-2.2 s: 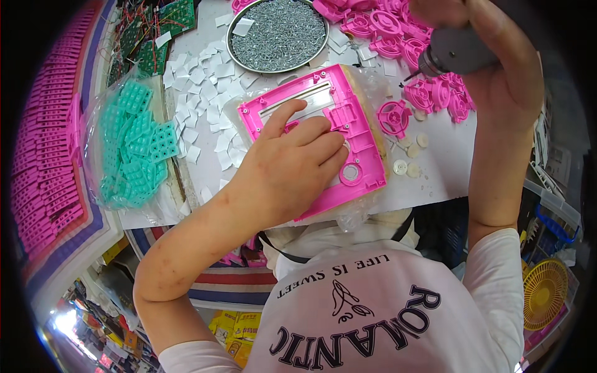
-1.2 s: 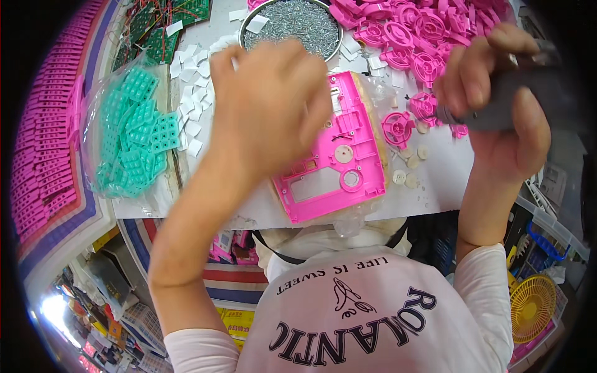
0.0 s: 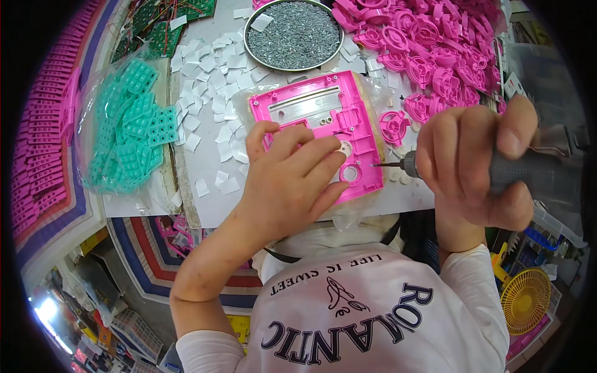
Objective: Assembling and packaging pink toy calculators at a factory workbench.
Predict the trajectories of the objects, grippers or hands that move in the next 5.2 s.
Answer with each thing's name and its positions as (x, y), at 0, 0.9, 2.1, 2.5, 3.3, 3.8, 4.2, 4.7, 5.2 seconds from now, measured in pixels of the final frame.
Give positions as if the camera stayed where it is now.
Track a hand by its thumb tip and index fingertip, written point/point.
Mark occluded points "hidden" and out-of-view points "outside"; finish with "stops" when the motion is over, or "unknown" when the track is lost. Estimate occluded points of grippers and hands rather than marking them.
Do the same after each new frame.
grey electric screwdriver: (518, 173) (465, 175) hidden hidden hidden hidden hidden hidden hidden
teal rubber keypad: hidden hidden (136, 104) (260, 157) (298, 149) (301, 144) (288, 147) stops
circuit board with wires: hidden hidden (188, 7) (188, 7) (188, 7) (188, 7) (189, 3) (127, 4) (78, 110)
left hand: (335, 184)/(341, 159) (339, 175)/(339, 164) (128, 117)/(136, 111) (220, 158)/(256, 159) (246, 236)/(255, 215) (243, 219)/(253, 202) (207, 24)/(194, 24) (115, 6)/(116, 7) (62, 148)/(70, 131)
right hand: (517, 232)/(511, 154) (339, 182)/(355, 153) unknown

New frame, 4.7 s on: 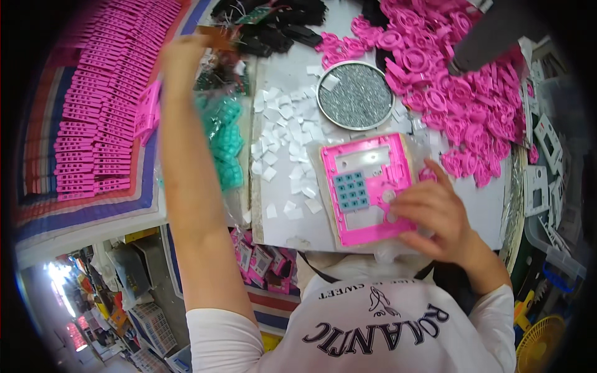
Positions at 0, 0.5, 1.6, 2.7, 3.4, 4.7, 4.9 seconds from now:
grey electric screwdriver: (490, 39) (490, 39) (490, 39) (490, 39) (490, 39) (490, 39) (490, 59)
circuit board with wires: (215, 39) (191, 127) (259, 208) (347, 260) (357, 189) stops
left hand: (204, 38)/(204, 38) (169, 149)/(176, 139) (242, 224)/(260, 182) (347, 278)/(356, 245) (336, 273)/(335, 229) (340, 76)/(332, 75) (336, 71)/(328, 70)
right hand: (399, 233)/(397, 209) (368, 208)/(364, 194) (316, 229)/(313, 218) (373, 266)/(354, 245) (359, 183)/(343, 160) (427, 210)/(416, 167) unknown

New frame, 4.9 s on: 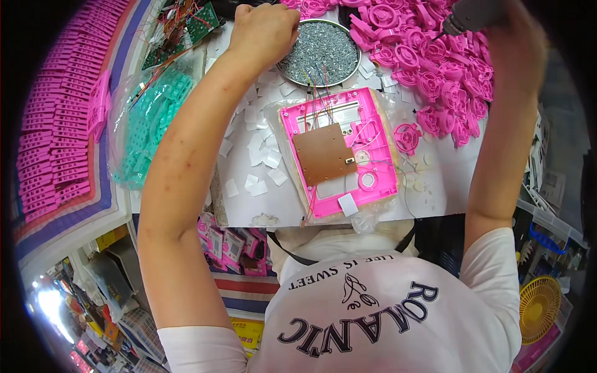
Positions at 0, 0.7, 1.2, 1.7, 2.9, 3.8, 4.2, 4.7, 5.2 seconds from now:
grey electric screwdriver: (483, 23) (494, 155) (514, 125) (485, 89) (478, 190) (459, 205) (465, 178) (442, 199) (455, 181)
left hand: (297, 29)/(288, 29) (344, 174)/(344, 169) (326, 37)/(320, 31) (316, 68)/(302, 73) (343, 200)/(328, 198) (343, 204)/(329, 201) (333, 199)/(320, 197) (329, 204)/(312, 201) (330, 200)/(313, 200)

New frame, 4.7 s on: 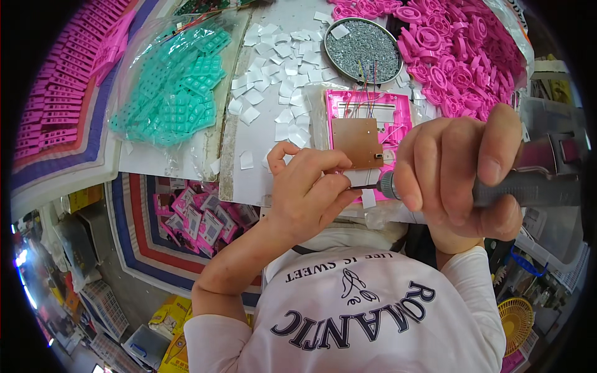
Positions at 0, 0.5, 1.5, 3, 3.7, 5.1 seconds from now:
grey electric screwdriver: (513, 185) (514, 175) (470, 107) (497, 97) hidden hidden
white paper backing square: (368, 198) (368, 198) (368, 198) hidden hidden (360, 174)
left hand: (352, 193)/(342, 186) (353, 190)/(340, 186) (316, 183)/(311, 183) (365, 206)/(366, 192) (342, 184)/(343, 171) (349, 187)/(350, 179)
right hand: (515, 234)/(493, 169) (517, 217)/(497, 158) (343, 117)/(358, 96) (469, 151)/(475, 66) (364, 173)/(366, 167) (371, 185)/(370, 167)

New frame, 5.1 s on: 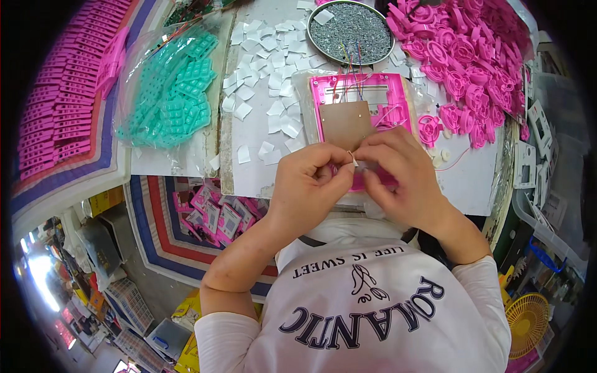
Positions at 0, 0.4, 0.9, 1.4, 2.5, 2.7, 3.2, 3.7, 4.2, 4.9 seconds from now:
white paper backing square: (354, 161) (354, 164) (339, 160) hidden hidden hidden hidden hidden hidden hidden
left hand: (345, 175)/(346, 167) (343, 166)/(346, 163) (337, 159)/(342, 143) (333, 162)/(340, 147) (329, 210)/(323, 208) (324, 193)/(320, 192) (345, 179)/(345, 165) (367, 202)/(370, 176) (337, 183)/(344, 160) (373, 219)/(393, 185)
right hand: (368, 172)/(364, 153) (372, 173)/(368, 161) (362, 182)/(353, 169) (366, 186)/(351, 165) (360, 202)/(352, 166) (367, 206)/(352, 173) (358, 199)/(350, 170) (394, 173)/(399, 159) (401, 184)/(404, 173) (394, 188)/(401, 177)

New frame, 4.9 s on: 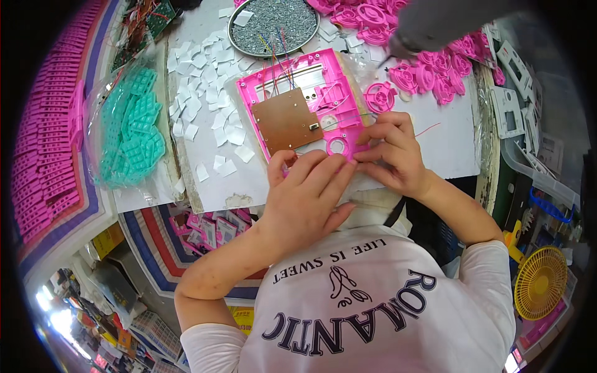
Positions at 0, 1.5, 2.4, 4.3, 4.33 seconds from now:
left hand: (342, 206)/(351, 166) (291, 146)/(282, 126) (275, 77)/(257, 59) (275, 80)/(271, 73) (275, 80)/(271, 72)
right hand: (358, 168)/(360, 156) (324, 81)/(326, 74) (300, 75)/(311, 74) (311, 70)/(304, 59) (315, 74)/(308, 63)

